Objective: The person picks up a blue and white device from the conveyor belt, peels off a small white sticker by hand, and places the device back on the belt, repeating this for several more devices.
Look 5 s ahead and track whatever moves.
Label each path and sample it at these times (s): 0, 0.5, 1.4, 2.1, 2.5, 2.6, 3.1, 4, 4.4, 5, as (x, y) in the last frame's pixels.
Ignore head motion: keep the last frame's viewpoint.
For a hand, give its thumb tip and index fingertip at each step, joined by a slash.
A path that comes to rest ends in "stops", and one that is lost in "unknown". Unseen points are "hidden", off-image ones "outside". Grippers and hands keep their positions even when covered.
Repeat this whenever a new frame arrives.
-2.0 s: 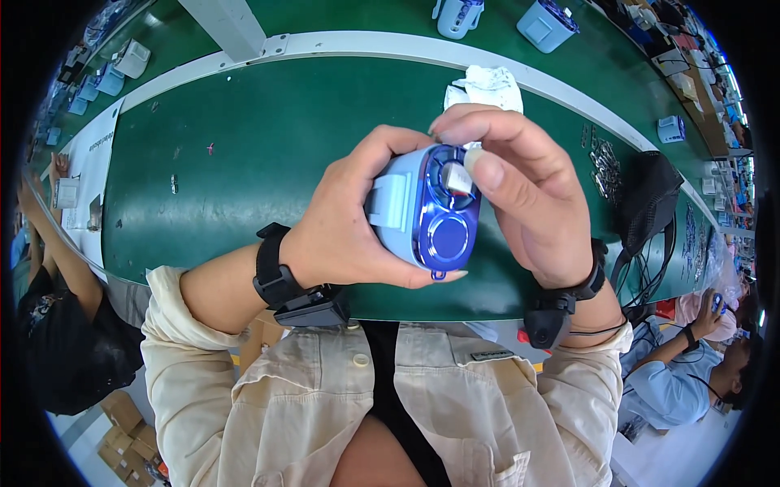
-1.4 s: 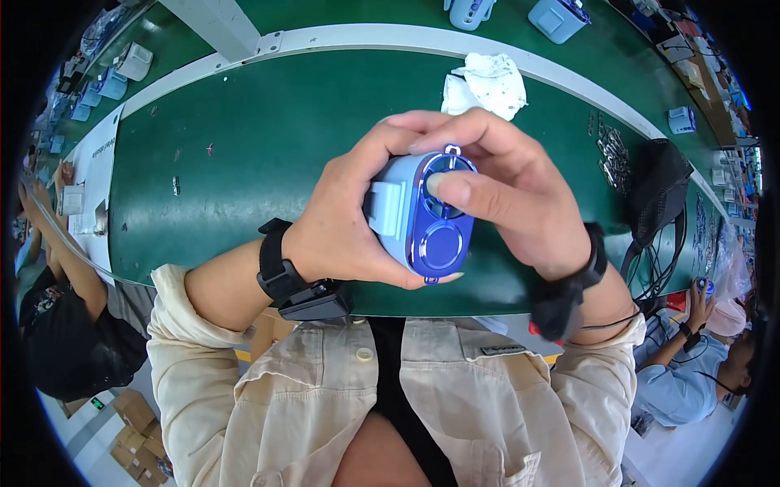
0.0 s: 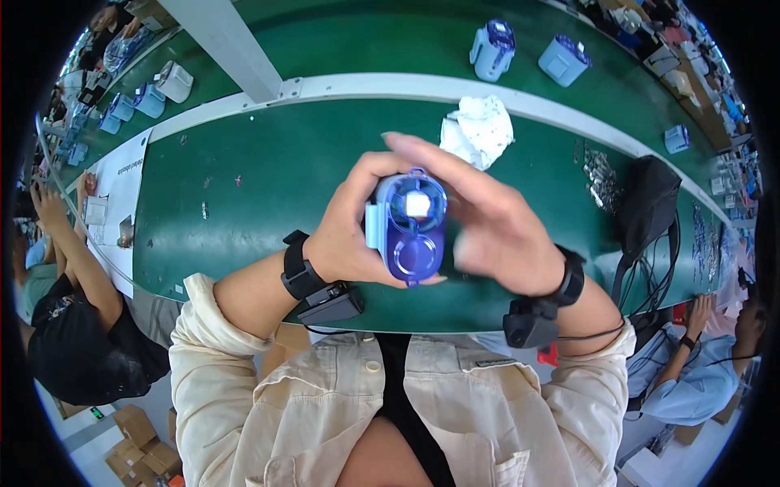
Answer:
light blue device with purple top: (409, 226) (402, 32) (558, 66) stops
light blue device with purple top: (564, 60) (564, 60) (552, 83) (415, 218) (421, 233) (420, 234) (420, 220) (420, 237) (421, 232) (424, 249)
left hand: (425, 285)/(418, 171) (410, 183)/(320, 92) (412, 208)/(375, 111) (438, 250)/(413, 160) (438, 282)/(425, 180) (437, 284)/(422, 179) (435, 258)/(420, 168) (436, 272)/(422, 181) (435, 267)/(421, 183) (425, 294)/(431, 198)
right hand: (425, 259)/(396, 157) (386, 64)/outside (552, 103)/(554, 25) (437, 232)/(452, 195) (452, 212)/(448, 192) (449, 208)/(446, 189) (464, 213)/(456, 182) (438, 221)/(421, 154) (433, 203)/(373, 176) (432, 228)/(375, 193)

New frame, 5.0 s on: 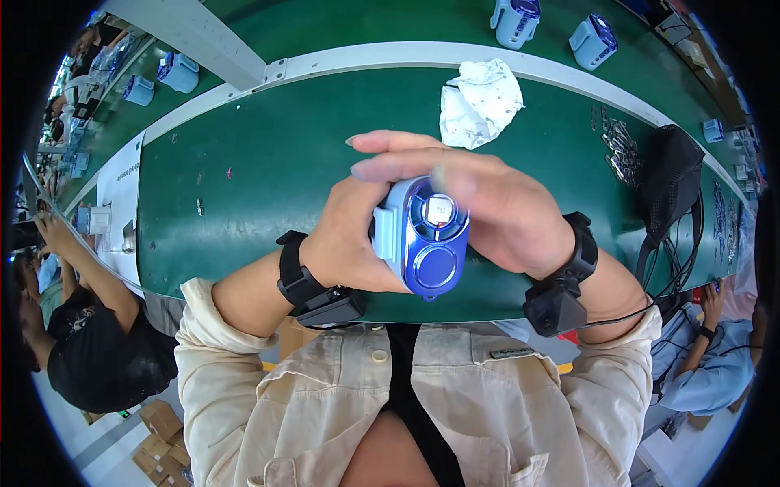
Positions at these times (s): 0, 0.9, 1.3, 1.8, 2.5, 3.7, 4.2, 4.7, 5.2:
light blue device with purple top: (423, 236) (421, 228) (418, 224) (428, 213) (474, 6) (544, 14) stops
white device with silver top: (168, 72) (168, 72) (168, 72) (168, 72) (168, 72) (368, 226) (379, 186) (375, 196) (403, 230)
left hand: (434, 281)/(434, 173) (437, 280)/(443, 165) (430, 288)/(439, 171) (442, 273)/(444, 154) (443, 181)/(375, 94) (428, 263)/(439, 137) (443, 213)/(403, 124) (449, 240)/(429, 148) (447, 293)/(455, 197)
right hand: (429, 213)/(363, 174) (438, 190)/(379, 183) (434, 181)/(377, 174) (439, 170)/(385, 168) outside (459, 267)/(371, 168) (445, 209)/(452, 160) (463, 205)/(469, 184) (476, 236)/(459, 209)

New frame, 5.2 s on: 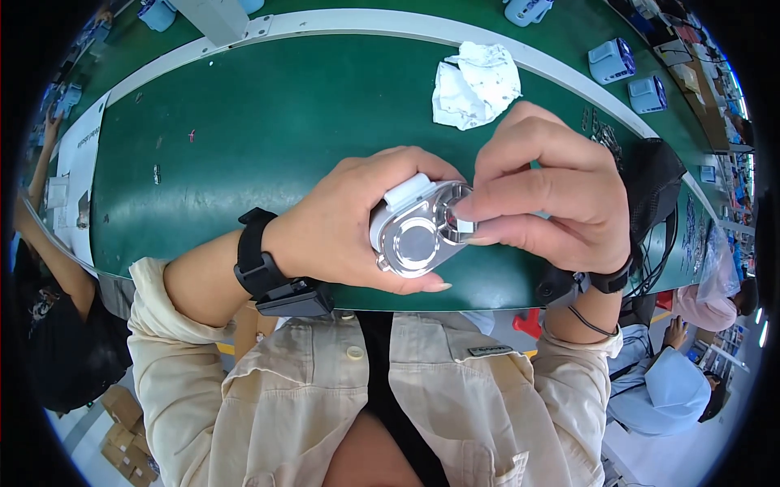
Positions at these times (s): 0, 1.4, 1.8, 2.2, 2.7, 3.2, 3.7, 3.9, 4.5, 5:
white device with silver top: (420, 228) (408, 189) (400, 175) (405, 176) (405, 189) (388, 177) (397, 190) (399, 189) (401, 173) outside
left hand: (435, 289)/(454, 186) (437, 250)/(439, 139) (421, 182)/(415, 103) (430, 203)/(427, 109) (433, 213)/(435, 125) (413, 194)/(413, 110) (426, 202)/(420, 119) (422, 212)/(416, 124) (424, 215)/(414, 118) (436, 200)/(379, 62)
right hand: (480, 234)/(468, 204) (476, 185)/(478, 165) (469, 184)/(477, 172) (473, 175)/(472, 162) (470, 189)/(458, 150) (446, 189)/(434, 134) (427, 168)/(373, 112) (438, 157)/(376, 115) (440, 134)/(383, 113) outside

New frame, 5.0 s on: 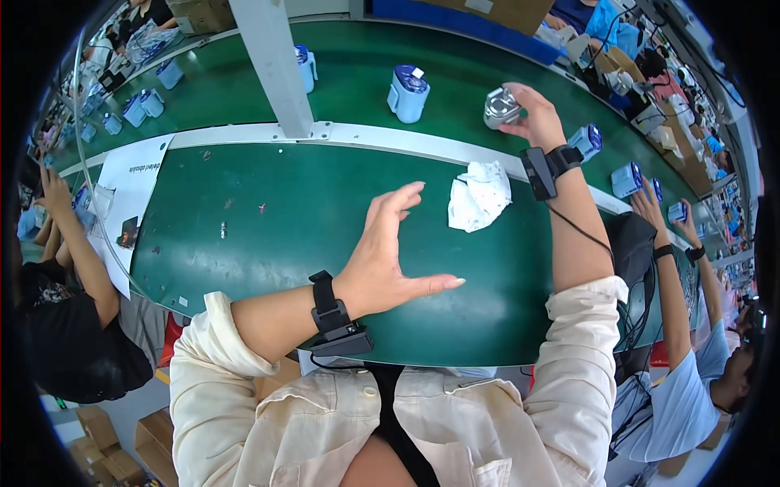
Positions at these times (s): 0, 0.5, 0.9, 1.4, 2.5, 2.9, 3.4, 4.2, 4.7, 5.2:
white device with silver top: (502, 107) (548, 137) stops
light blue device with purple top: (408, 94) (408, 94) (418, 226) (447, 270) (423, 228) (431, 241) (425, 234) (490, 104) (507, 116) (507, 116)
light blue device with purple top: (303, 68) (303, 68) (303, 68) (303, 68) (303, 68) (303, 68) (303, 68) (303, 68) (379, 109) (431, 251)
left hand: (450, 285)/(418, 184) (450, 271)/(414, 178) (438, 256)/(418, 179) (441, 310)/(454, 237) (428, 258)/(413, 199) (431, 263)/(422, 207) (432, 259)/(418, 200) (435, 239)/(402, 175) (422, 225)/(368, 156) (442, 287)/(437, 207)
right hand: (519, 91)/(505, 88) (436, 77)/(450, 60) (449, 248)/(408, 185) (477, 273)/(469, 253) (451, 228)/(446, 201) (446, 223)/(413, 199) (441, 208)/(410, 194) (476, 61)/(485, 57) (395, 113)/(386, 86) (478, 280)/(466, 226)

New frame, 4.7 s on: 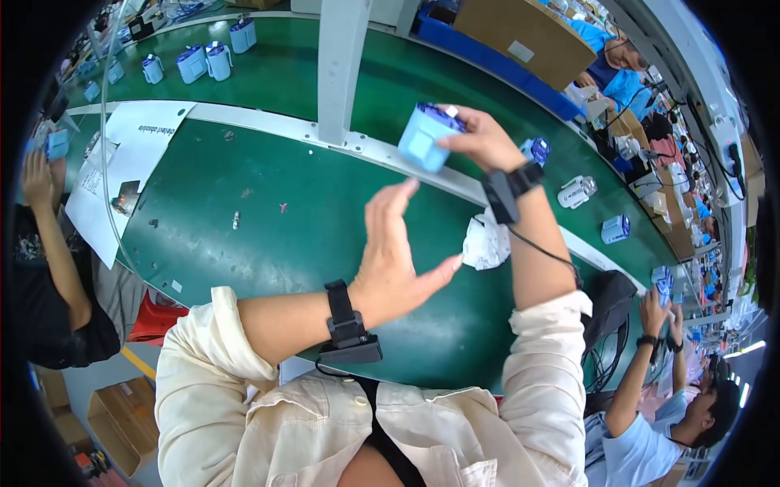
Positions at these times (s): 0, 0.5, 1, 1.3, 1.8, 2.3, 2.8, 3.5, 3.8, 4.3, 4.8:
light blue device with purple top: (429, 136) (458, 289) (459, 289) (457, 285) (451, 281) (451, 285) (452, 290) (462, 288) (458, 308) (457, 300) (458, 311)
left hand: (450, 261)/(421, 184) (459, 323)/(470, 247) (452, 325)/(458, 253) (449, 322)/(452, 251) (447, 308)/(444, 245) (445, 302)/(452, 240) (448, 314)/(452, 244) (444, 326)/(453, 251) (447, 334)/(466, 270) (445, 336)/(458, 264) (444, 346)/(468, 272)
right hand: (439, 144)/(432, 114) (501, 322)/(505, 272) (489, 290)/(494, 284) (488, 273)/(486, 276) (482, 270)/(487, 271) (482, 264)/(470, 240) (487, 268)/(456, 247) (500, 272)/(450, 239) (483, 286)/(435, 238) (478, 275)/(437, 240) (475, 300)/(440, 255)

